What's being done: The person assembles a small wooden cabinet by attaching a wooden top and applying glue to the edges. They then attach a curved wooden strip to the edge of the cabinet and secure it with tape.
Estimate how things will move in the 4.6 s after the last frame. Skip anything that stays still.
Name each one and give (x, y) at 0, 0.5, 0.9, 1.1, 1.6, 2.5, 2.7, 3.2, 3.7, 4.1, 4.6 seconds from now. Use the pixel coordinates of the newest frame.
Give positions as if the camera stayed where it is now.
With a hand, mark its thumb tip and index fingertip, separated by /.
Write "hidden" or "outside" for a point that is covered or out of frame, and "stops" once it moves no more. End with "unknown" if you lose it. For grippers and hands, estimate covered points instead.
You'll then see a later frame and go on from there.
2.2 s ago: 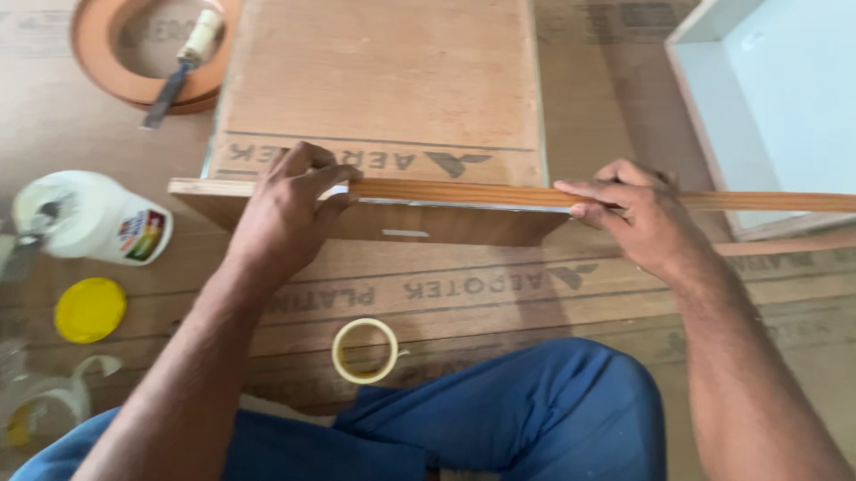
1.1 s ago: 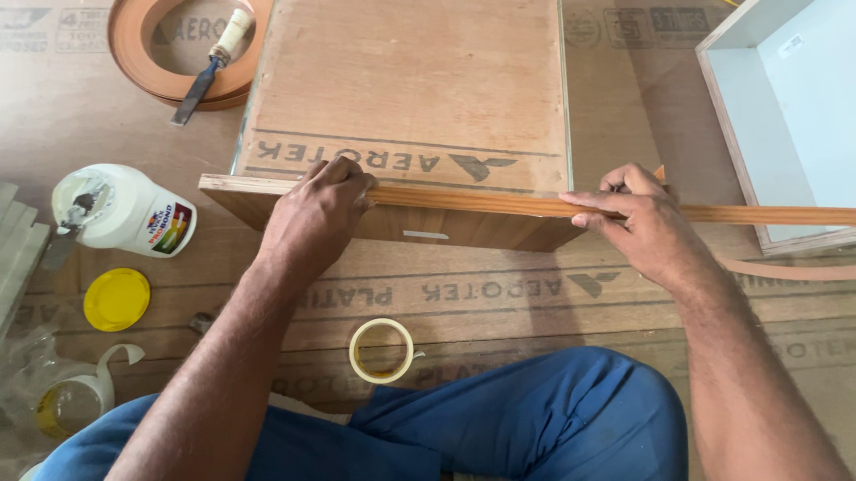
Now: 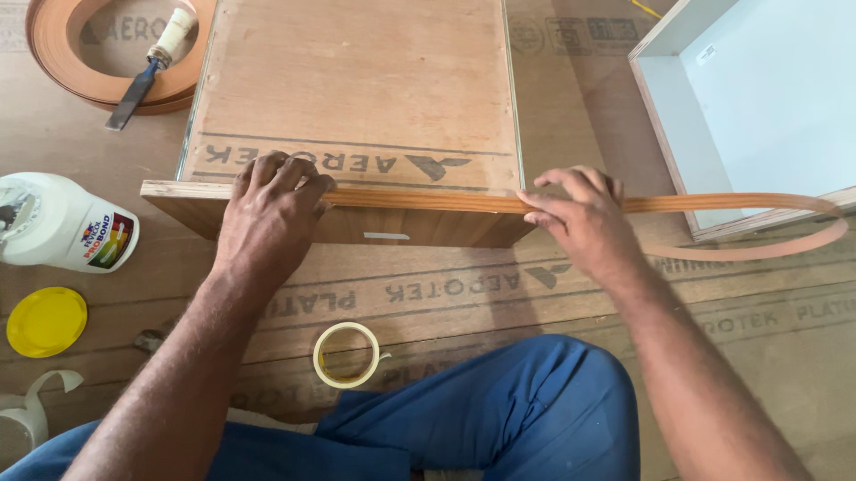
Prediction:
wood-grain edge banding strip: (508, 204) (575, 204) (593, 204) (582, 203) (607, 204) (518, 206) (514, 204) (520, 201) (552, 217) (540, 211) (540, 201)
cream masking tape roll: (346, 355) (346, 355) (346, 355) (346, 355) (346, 355) (346, 355) (346, 355) (346, 355) (359, 317) (324, 278) (346, 245)
left hand: (327, 210)/(328, 184) (322, 208)/(326, 185) (316, 204)/(322, 183) (316, 203)/(322, 181) (313, 207)/(318, 183) (475, 275)/(431, 191) (501, 270)/(459, 192) (324, 327)/(299, 305) (373, 337)/(352, 311) (340, 293)/(331, 283) (355, 249)/(367, 265)
right hand: (528, 227)/(520, 200) (357, 256)/(372, 186) (483, 259)/(535, 191) (366, 246)/(393, 178) (533, 220)/(508, 184) (535, 223)/(528, 199) (535, 222)/(527, 197) (534, 222)/(533, 193) (329, 217)/(335, 189) (324, 218)/(335, 192) (343, 191)/(356, 194)

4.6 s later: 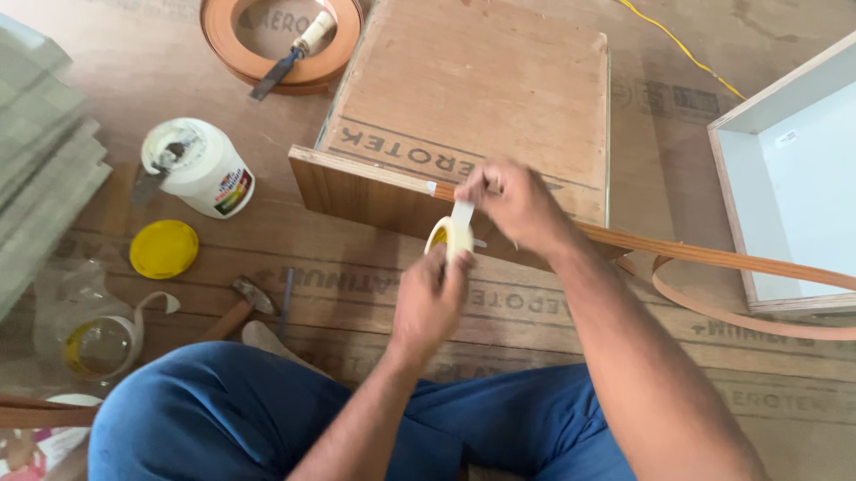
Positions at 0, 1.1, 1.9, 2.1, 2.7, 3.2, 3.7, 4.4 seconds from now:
wood-grain edge banding strip: (642, 244) (663, 250) (631, 239) (634, 240) (621, 240) (638, 246) stops
cream masking tape roll: (449, 242) (432, 227) (432, 229) (435, 229) (445, 255) (458, 245) (450, 246) (456, 238)
left hand: (456, 248)/(458, 265) (435, 214)/(435, 238) (434, 212)/(442, 242) (429, 214)/(440, 242) (446, 252)/(439, 265) (476, 261)/(482, 250) (459, 240)/(466, 260) (461, 233)/(470, 257)
right hand: (459, 195)/(466, 199) (440, 190)/(445, 174) (430, 210)/(446, 187) (428, 213)/(446, 183) (431, 210)/(448, 195) (469, 252)/(472, 229) (465, 193)/(470, 190) (469, 189)/(476, 188)

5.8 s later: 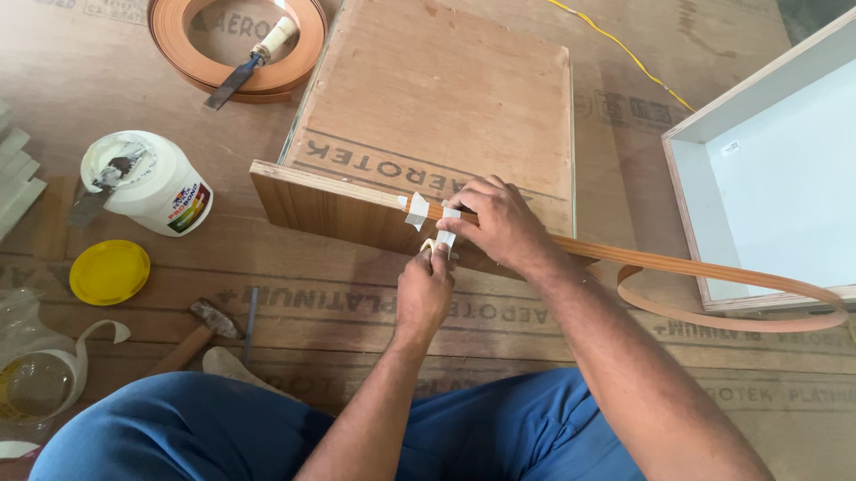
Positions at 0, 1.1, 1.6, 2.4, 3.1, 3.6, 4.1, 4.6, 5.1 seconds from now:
wood-grain edge banding strip: (615, 254) (610, 250) (622, 252) (645, 259) (645, 259) (645, 259) (632, 263) (644, 263) (648, 261)
cream masking tape roll: (433, 251) (456, 275) (457, 276) (458, 261) (460, 259) (457, 260) (459, 263) (472, 312) (470, 321)
left hand: (443, 245)/(452, 265) (453, 269)/(457, 289) (455, 271)/(453, 280) (470, 259)/(477, 282) (467, 253)/(473, 277) (464, 249)/(471, 277) (463, 248)/(471, 276) (470, 289)/(478, 317) (467, 305)/(473, 330)
right hand: (436, 227)/(451, 211) (436, 231)/(451, 205) (456, 234)/(467, 215) (470, 205)/(476, 211) (472, 214)/(475, 208) (475, 217)/(495, 201) (460, 248)/(477, 215) (462, 250)/(484, 218) (463, 242)/(477, 211)

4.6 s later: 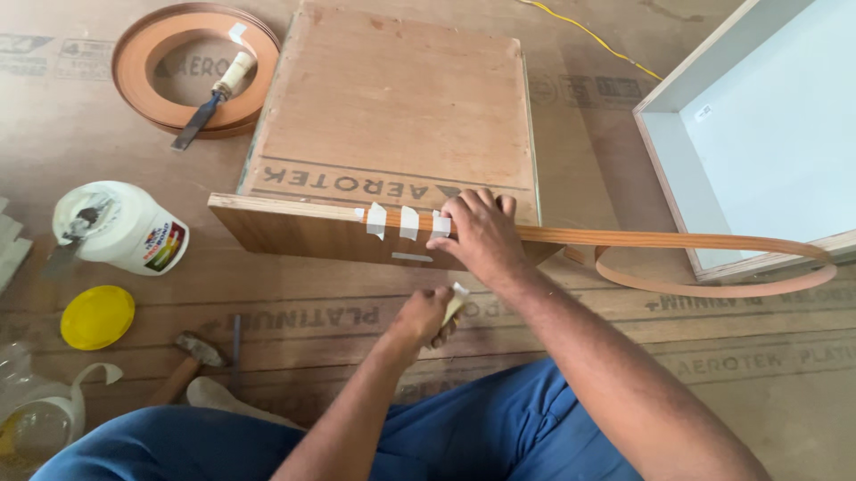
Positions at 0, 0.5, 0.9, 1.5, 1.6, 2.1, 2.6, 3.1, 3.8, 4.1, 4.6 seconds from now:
cream masking tape roll: (451, 310) (451, 320) (465, 274) (471, 260) (476, 263) (468, 268) (469, 269) (468, 265) (469, 270) (469, 272) (418, 326)
left hand: (446, 288)/(458, 314) (446, 303)/(455, 328) (482, 285)/(489, 278) (481, 266)/(483, 278) (487, 266)/(491, 279) (470, 265)/(481, 285) (470, 262)/(481, 283) (471, 259)/(482, 280) (465, 253)/(480, 280) (457, 256)/(478, 278) (447, 333)/(431, 326)
right hand: (429, 250)/(446, 216) (429, 242)/(438, 210) (472, 266)/(474, 253) (479, 230)/(479, 229) (478, 250)/(476, 237) (474, 223)/(476, 224) (468, 230)/(470, 223) (469, 226)/(491, 222) (462, 255)/(473, 226) (461, 258)/(477, 222) (461, 261)/(476, 212)

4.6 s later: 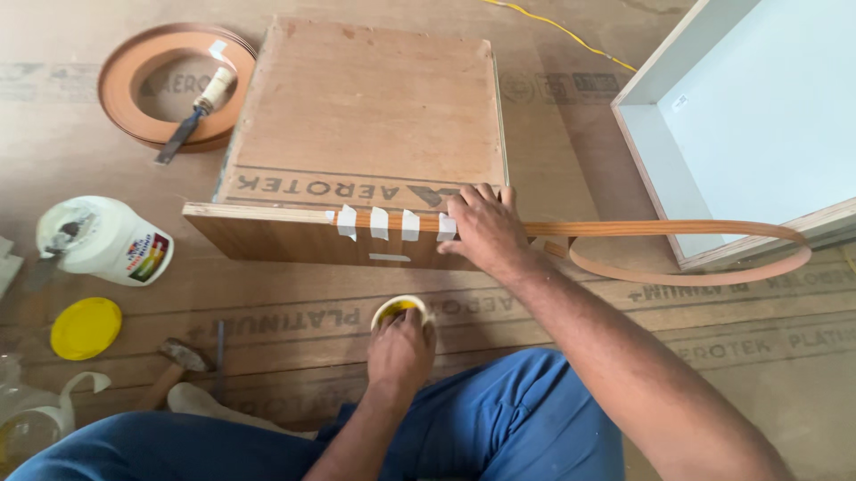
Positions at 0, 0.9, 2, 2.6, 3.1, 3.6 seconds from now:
wood-grain edge banding strip: (562, 228) (608, 229) (636, 235) (635, 250) stops
cream masking tape roll: (400, 318) (425, 351) stops
left hand: (431, 324)/(417, 318) (496, 235)/(505, 226) (511, 244)/(515, 238) (527, 251)/(520, 240) (529, 252)/(530, 232) (521, 245)/(530, 229)
right hand: (441, 253)/(453, 204) (692, 249)/(689, 233) (540, 250)/(547, 227) (539, 260)/(548, 227) (534, 261)/(543, 226) (533, 249)/(531, 229)

